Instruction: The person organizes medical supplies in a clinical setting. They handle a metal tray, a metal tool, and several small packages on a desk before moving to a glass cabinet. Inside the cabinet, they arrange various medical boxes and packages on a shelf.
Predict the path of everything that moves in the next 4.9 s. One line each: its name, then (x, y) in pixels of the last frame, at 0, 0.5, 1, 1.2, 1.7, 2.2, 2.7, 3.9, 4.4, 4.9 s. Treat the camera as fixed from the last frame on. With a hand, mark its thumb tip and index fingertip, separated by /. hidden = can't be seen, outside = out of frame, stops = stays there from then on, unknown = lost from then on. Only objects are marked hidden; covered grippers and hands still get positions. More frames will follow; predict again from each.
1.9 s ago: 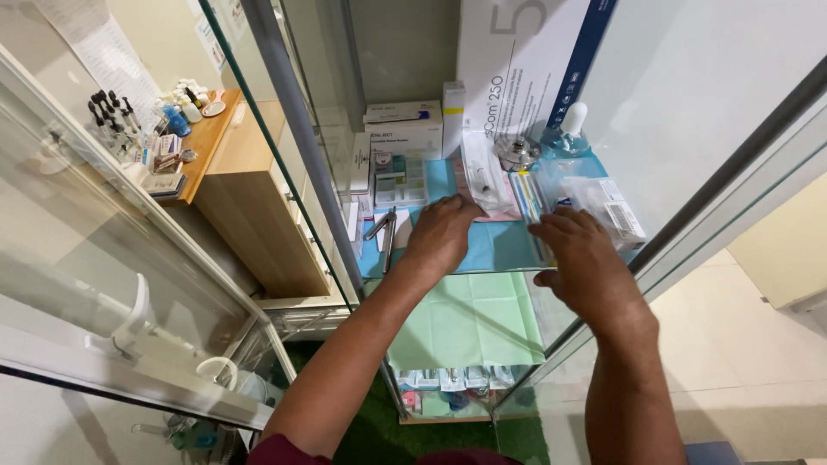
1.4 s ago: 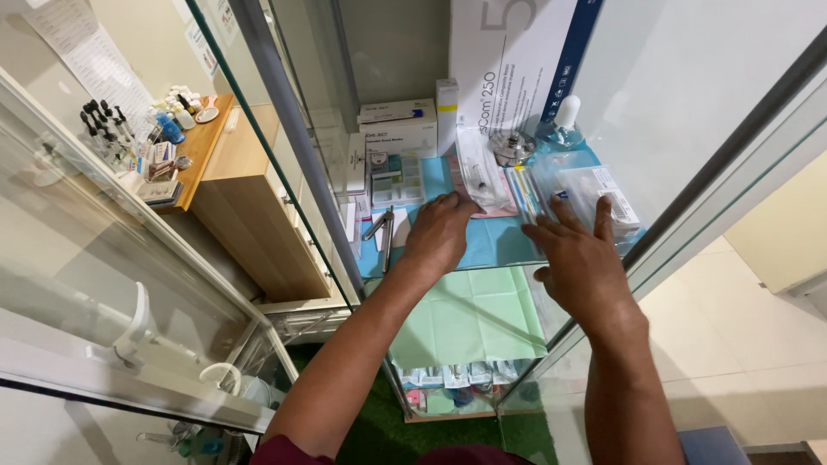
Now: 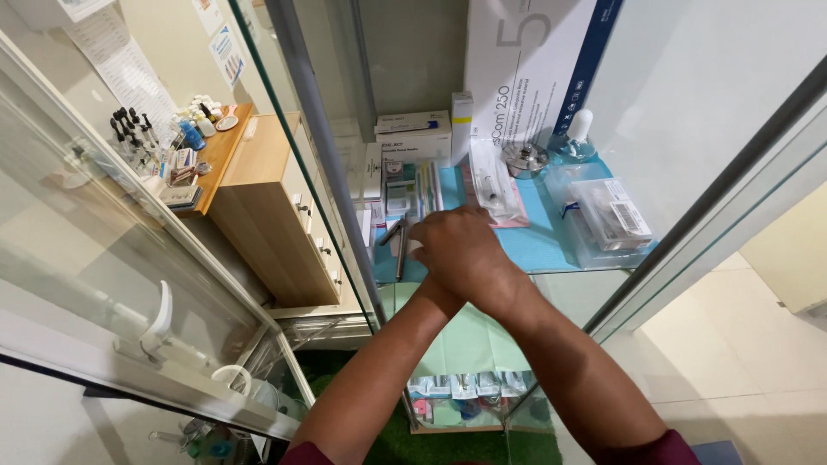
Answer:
round metal burner: (525, 158) (509, 151) (510, 153) (511, 154) (511, 152) (509, 153) (511, 154) (530, 152) stops
left hand: (492, 247)/(497, 237) (468, 232)/(475, 223) (466, 236)/(477, 225) (466, 235)/(480, 225) (484, 225)/(481, 225) (474, 226)/(473, 227) (499, 231)/(479, 218) (505, 227)/(487, 203) (490, 220)/(480, 197) (483, 218)/(474, 186)
right hand: (424, 253)/(422, 240) (519, 143)/(518, 139) (524, 157)/(532, 150) (526, 151)/(534, 148) (525, 148)/(534, 148) (523, 153)/(533, 151) (521, 156)/(528, 149) (516, 200)/(520, 194) (502, 222)/(499, 183) (502, 216)/(497, 173)

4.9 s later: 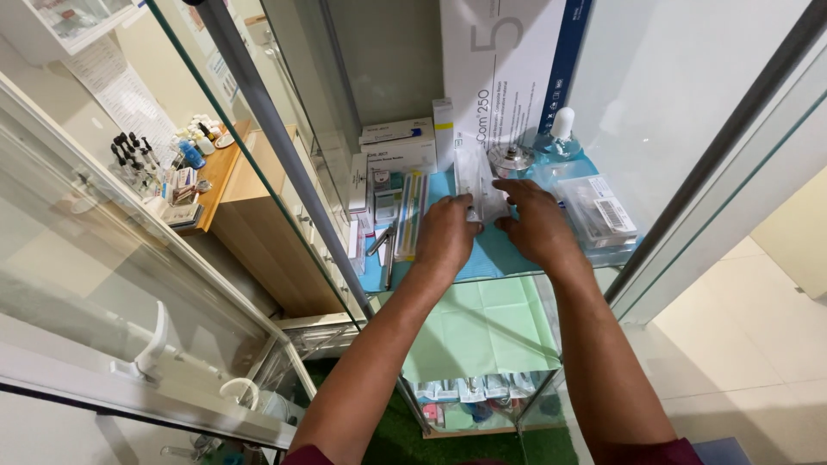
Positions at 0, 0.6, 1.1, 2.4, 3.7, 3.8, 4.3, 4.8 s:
clear pack of colored sticks: (411, 214) (411, 214) (413, 192) (529, 220) (528, 228) stops
hinged metal tool: (386, 249) (386, 249) (386, 249) (386, 249) (386, 249) (386, 249) (385, 250) (418, 197)
left hand: (478, 228)/(469, 196) (483, 215)/(476, 207) (438, 228)/(420, 220) (541, 256)/(499, 208) (498, 322)/(496, 311) (471, 329)/(462, 318) (437, 342)/(418, 324) (432, 295)/(416, 269)
right hand: (497, 226)/(491, 184) (489, 230)/(491, 191) (479, 227)/(480, 195) (515, 301)/(537, 282) (505, 279)/(508, 266) (471, 269)/(465, 255) (409, 284)/(393, 282) (453, 224)/(427, 212)

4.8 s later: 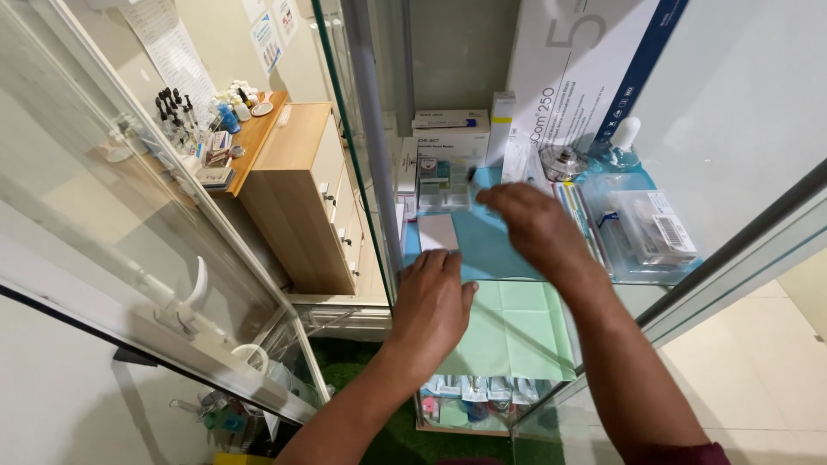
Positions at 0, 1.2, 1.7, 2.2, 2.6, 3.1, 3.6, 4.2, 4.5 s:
bunch of wrapped syringes: (522, 165) (522, 165) (522, 165) (527, 168) (529, 167) (532, 165) (542, 174) (546, 177) (549, 166)
clear plastic box with barcode label: (651, 226) (651, 226) (651, 226) (651, 226) (651, 226) (651, 226) (651, 226) (632, 196) (647, 206)
left hand: (473, 287)/(457, 260) (463, 212)/(463, 203) (469, 210)/(470, 195) (497, 224)/(501, 200) (495, 226)/(498, 201) (485, 219)/(499, 185) (490, 220)/(502, 194) (490, 204)/(515, 187) (505, 208)/(532, 179)
right hand: (501, 216)/(476, 201) (492, 217)/(489, 202) (496, 223)/(493, 193) (508, 226)/(521, 186) (509, 230)/(513, 182) (508, 227)/(521, 180) (575, 217)/(590, 183) (582, 234)/(602, 203) (563, 239)/(567, 216)

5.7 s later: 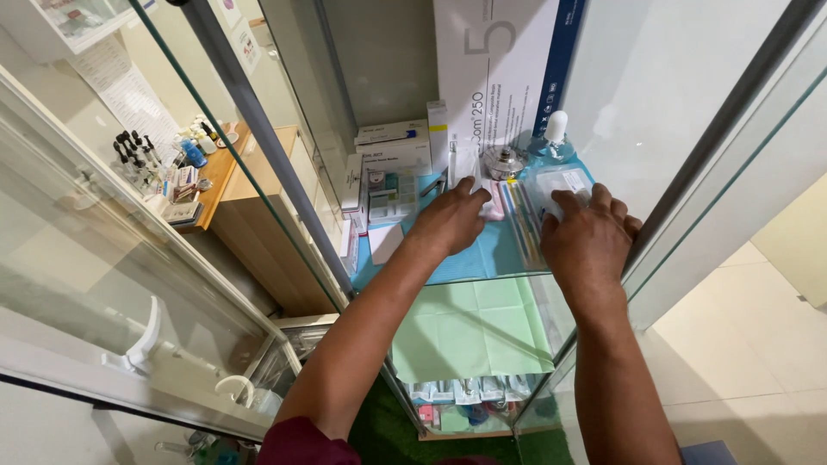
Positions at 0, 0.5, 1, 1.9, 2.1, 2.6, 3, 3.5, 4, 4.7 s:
bunch of wrapped syringes: (467, 173) (469, 162) (567, 148) (588, 191) (591, 194) (594, 197) (596, 196) (594, 198) (601, 191) (609, 185)
clear plastic box with barcode label: (569, 196) (518, 221) (494, 212) (487, 210) stops
left hand: (480, 222)/(484, 197) (468, 203)/(475, 185) (585, 187)/(587, 163) (572, 246)/(567, 219) (567, 255)/(562, 209) (561, 218)/(566, 193) (574, 215)/(571, 179) (581, 210)/(546, 201) (601, 182)/(563, 174) (602, 197)/(572, 196)
right hand: (552, 221)/(559, 196) (506, 252)/(522, 224) (467, 272)/(489, 232) (468, 272)/(482, 237) (486, 272)/(481, 258) (482, 279)/(484, 257) (488, 279)/(487, 255) (490, 279)/(491, 252) (482, 255)/(495, 227) (466, 250)/(495, 210)

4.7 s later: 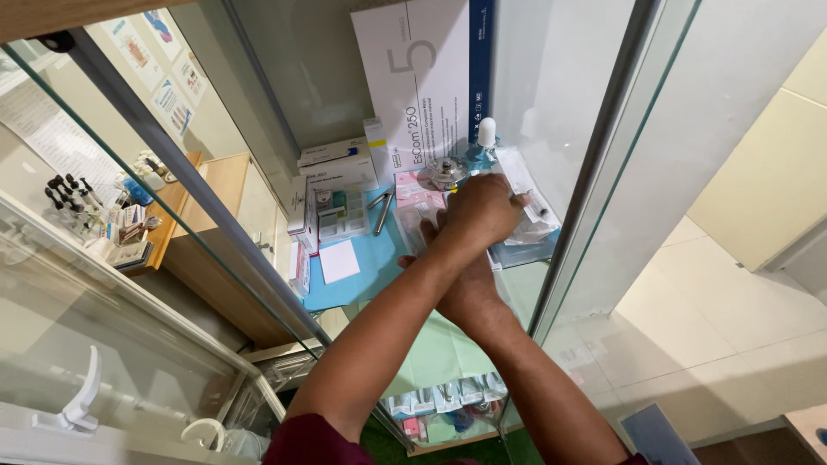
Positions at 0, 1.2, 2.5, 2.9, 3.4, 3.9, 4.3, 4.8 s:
bunch of wrapped syringes: (523, 194) (487, 193) (445, 237) stops
clear plastic box with barcode label: (419, 223) (424, 238) (414, 207) (411, 205) (414, 211) (420, 219) (423, 204) (423, 203)
left hand: (529, 200)/(503, 201) (436, 280)/(412, 202) (411, 251)/(389, 202) (410, 242)/(396, 224) (412, 241)/(398, 199) (432, 245)/(409, 214) (445, 237)/(412, 217) (446, 242)/(408, 198)
right hand: (405, 266)/(431, 221) (479, 225)/(507, 199) (429, 237)/(417, 185) (436, 235)/(419, 186) (439, 207)/(442, 179) (450, 185)/(444, 156) (455, 193)/(448, 166) (457, 190)/(447, 174)

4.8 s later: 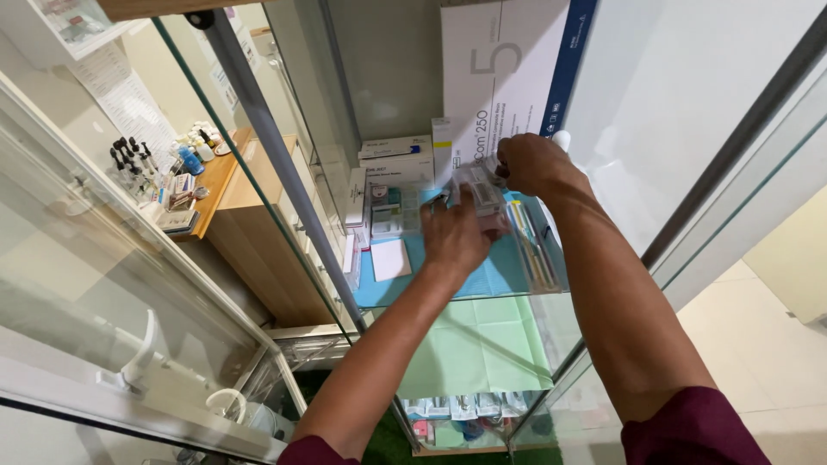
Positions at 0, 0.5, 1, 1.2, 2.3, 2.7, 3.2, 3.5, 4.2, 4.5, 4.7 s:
clear plastic box with barcode label: (478, 191) (472, 189) (471, 189) (467, 189) (469, 184) (457, 183) (460, 190) (461, 194) (477, 186) stops
left hand: (498, 233)/(463, 185) (478, 217)/(469, 204) (471, 211)/(463, 203) (466, 210)/(460, 201) (471, 214)/(459, 200) (482, 233)/(447, 201) (478, 225)/(438, 198) (476, 225)/(440, 198) (475, 227)/(456, 209) (474, 236)/(456, 215) (482, 269)/(457, 234)
right hand: (515, 181)/(506, 163) (519, 171)/(506, 164) (509, 181)/(503, 170) (506, 175)/(501, 168) (478, 184)/(478, 165) (428, 172)/(457, 153) (426, 165)/(453, 140) (434, 173)/(456, 151) (496, 209)/(481, 183) (505, 204)/(488, 174) (511, 198)/(507, 170)

